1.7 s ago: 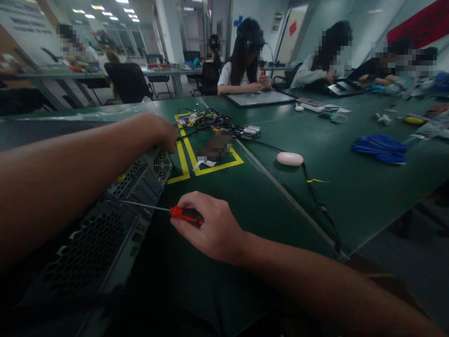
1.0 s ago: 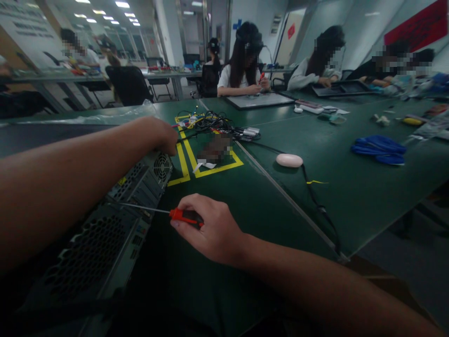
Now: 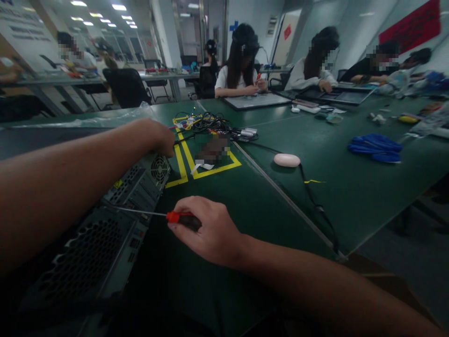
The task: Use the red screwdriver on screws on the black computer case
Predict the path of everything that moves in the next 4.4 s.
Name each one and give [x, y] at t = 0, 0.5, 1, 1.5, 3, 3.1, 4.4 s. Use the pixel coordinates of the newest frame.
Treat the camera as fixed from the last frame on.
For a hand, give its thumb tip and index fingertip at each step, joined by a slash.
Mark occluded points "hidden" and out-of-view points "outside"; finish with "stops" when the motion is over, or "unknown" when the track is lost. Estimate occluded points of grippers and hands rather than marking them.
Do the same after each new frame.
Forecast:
left hand: [169, 153]/[163, 150] [172, 156]/[166, 150] [171, 156]/[167, 149] [176, 156]/[170, 147] [171, 157]/[167, 151] [172, 158]/[169, 150] [171, 158]/[173, 151]

